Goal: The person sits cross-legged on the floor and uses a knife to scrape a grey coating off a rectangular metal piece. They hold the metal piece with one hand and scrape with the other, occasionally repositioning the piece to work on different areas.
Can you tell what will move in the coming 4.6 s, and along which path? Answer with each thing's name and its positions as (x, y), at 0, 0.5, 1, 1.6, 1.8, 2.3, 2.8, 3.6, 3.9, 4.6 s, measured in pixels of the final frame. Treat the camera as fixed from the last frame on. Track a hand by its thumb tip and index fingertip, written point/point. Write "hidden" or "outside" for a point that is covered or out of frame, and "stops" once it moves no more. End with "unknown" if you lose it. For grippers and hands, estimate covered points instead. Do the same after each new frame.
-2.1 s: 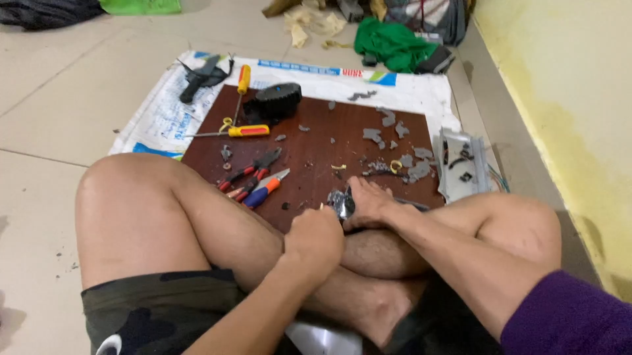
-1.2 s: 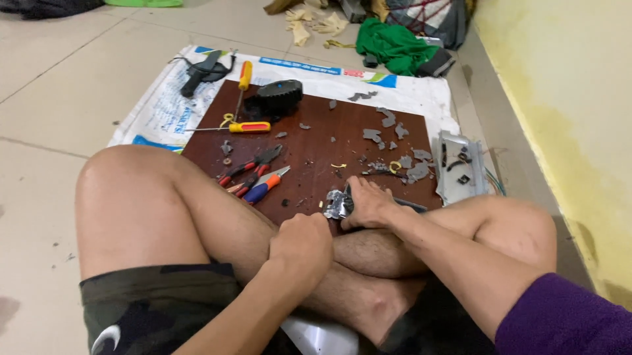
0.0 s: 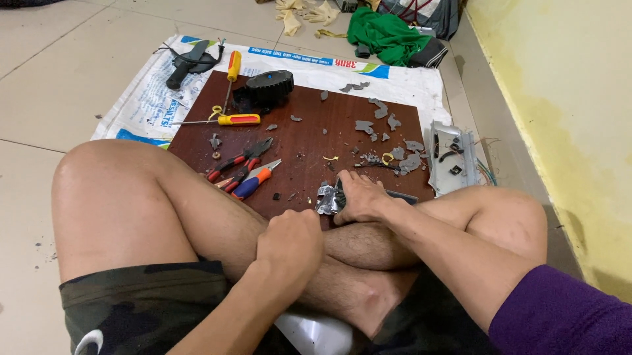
left hand: (301, 237)/(307, 235) (302, 237)/(305, 234) (300, 231)/(305, 231) (304, 237)/(307, 231) (315, 237)/(310, 236) (304, 225)/(312, 234) (302, 232)/(309, 237) (295, 235)/(300, 234) (315, 227)/(318, 227) (301, 240)/(299, 238)

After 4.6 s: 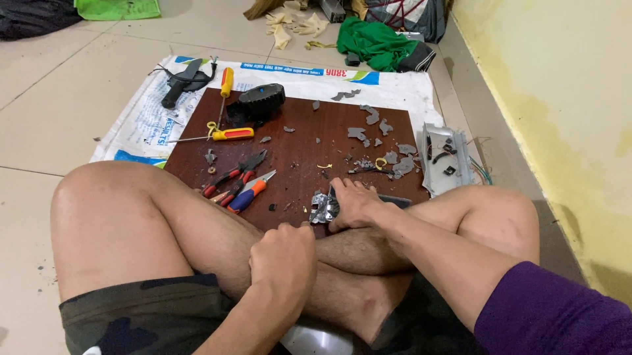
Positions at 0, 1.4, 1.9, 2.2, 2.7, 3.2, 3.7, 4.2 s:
long blue-handled screwdriver: (312, 221) (316, 208) (317, 208) (317, 208) (320, 205) (316, 209) (312, 213) (308, 218)
left hand: (298, 249)/(295, 247) (302, 230)/(309, 230) (303, 242)/(307, 240) (310, 226)/(316, 226) (314, 207)/(318, 212) (267, 205)/(267, 209) (280, 238)/(282, 240) (294, 242)/(293, 245)
right hand: (335, 232)/(335, 187) (331, 223)/(337, 179) (329, 225)/(334, 185) (332, 222)/(338, 186) (335, 217)/(343, 185) (336, 220)/(344, 184) stops

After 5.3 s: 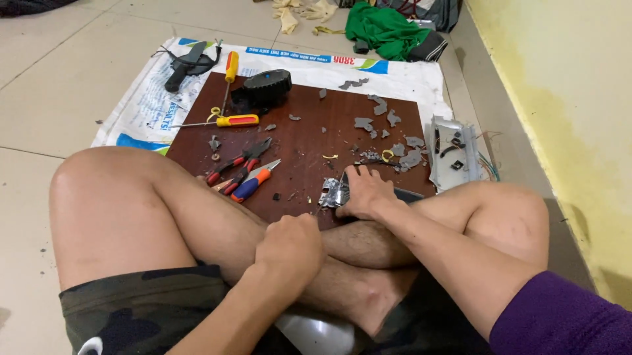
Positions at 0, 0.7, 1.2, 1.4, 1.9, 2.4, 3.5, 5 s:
left hand: (302, 239)/(304, 242) (317, 248)/(313, 247) (321, 240)/(318, 231) (313, 242)/(317, 221) (322, 232)/(318, 219) (312, 235)/(310, 227) (316, 248)/(314, 245) (313, 237)/(313, 212)

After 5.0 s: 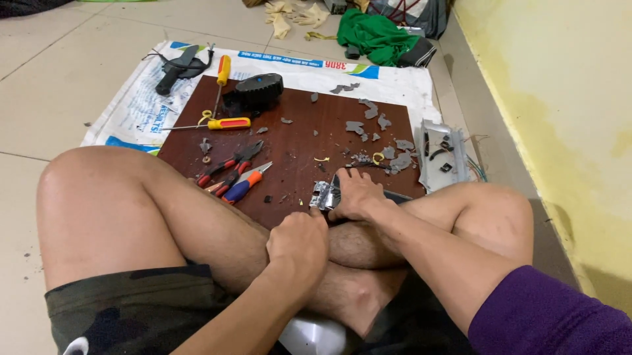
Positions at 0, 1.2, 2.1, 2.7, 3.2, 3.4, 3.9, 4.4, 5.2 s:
shiny rectangular metal piece: (334, 195) (333, 198) (337, 189) (339, 183) (358, 189) (351, 188) (344, 167) (343, 156) (341, 162)
long blue-handled screwdriver: (318, 206) hidden (286, 168) (234, 152) (247, 162) (256, 163) (274, 158) stops
red and black pliers: (233, 165) (233, 165) (233, 165) (233, 165) (233, 165) (233, 165) (234, 156) (276, 166) (297, 162)
short orange and blue screwdriver: (245, 184) (245, 184) (245, 184) (254, 189) (261, 193) (260, 191) (257, 196) stops
wooden-handled knife: (240, 177) (240, 177) (240, 177) (240, 177) (258, 161) (260, 163) (239, 166) (221, 169) (221, 169)
left hand: (308, 236)/(307, 211) (296, 229)/(299, 212) (277, 197)/(279, 190) (267, 179)/(254, 179) (264, 183)/(260, 181) (260, 184)/(255, 182) (233, 168)/(215, 162) (275, 186)/(278, 184) (289, 180)/(284, 169)
right hand: (329, 217)/(341, 179) (330, 220)/(338, 185) (332, 210)/(340, 170) (328, 204)/(344, 164) (360, 209)/(362, 169) (347, 211)/(353, 164) (342, 194)/(360, 147) (336, 182)/(359, 136) (338, 191)/(359, 144)

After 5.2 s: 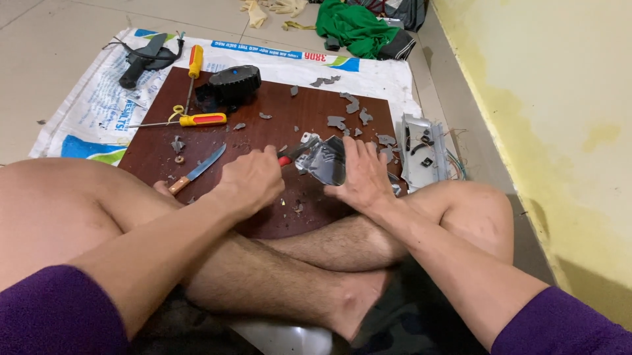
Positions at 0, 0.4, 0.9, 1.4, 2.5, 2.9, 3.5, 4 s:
shiny rectangular metal piece: (327, 160) (328, 160) (342, 145) (337, 148) (327, 170) (330, 190) (323, 186) (320, 192)
red and black pliers: (280, 162) (283, 159) (285, 174) (288, 177) (271, 179) (223, 158) (212, 172) (212, 172)
wooden-handled knife: (196, 171) (196, 171) (196, 171) (196, 171) hidden hidden (210, 150) (200, 156)
left hand: (272, 180)/(266, 167) (278, 175)/(269, 176) (276, 190)/(282, 189) (293, 194)/(294, 191) (255, 190)/(249, 192) (224, 167)/(214, 163) (203, 161)/(196, 159) (196, 168)/(181, 158)
right hand: (324, 191)/(345, 141) (324, 185)/(346, 140) (330, 168)/(358, 134) (324, 174)/(348, 137) (319, 196)/(338, 153) (323, 220)/(325, 165) (312, 211)/(325, 168) (321, 214)/(316, 169)

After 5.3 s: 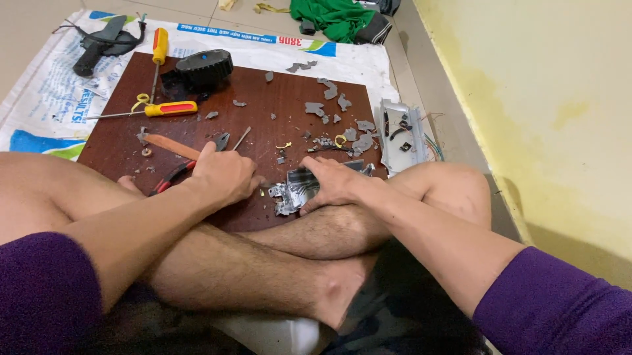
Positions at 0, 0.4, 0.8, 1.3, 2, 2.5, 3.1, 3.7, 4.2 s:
wooden-handled knife: (199, 157) (201, 156) (201, 158) (198, 160) (207, 169) (205, 173) (205, 168) stops
left hand: (256, 180)/(243, 178) (258, 183)/(243, 181) (257, 184)/(242, 180) (256, 185)/(240, 182) (253, 185)/(259, 183) (257, 185)/(258, 186) (250, 182)/(250, 188) (249, 183)/(247, 190) (252, 185)/(255, 189)

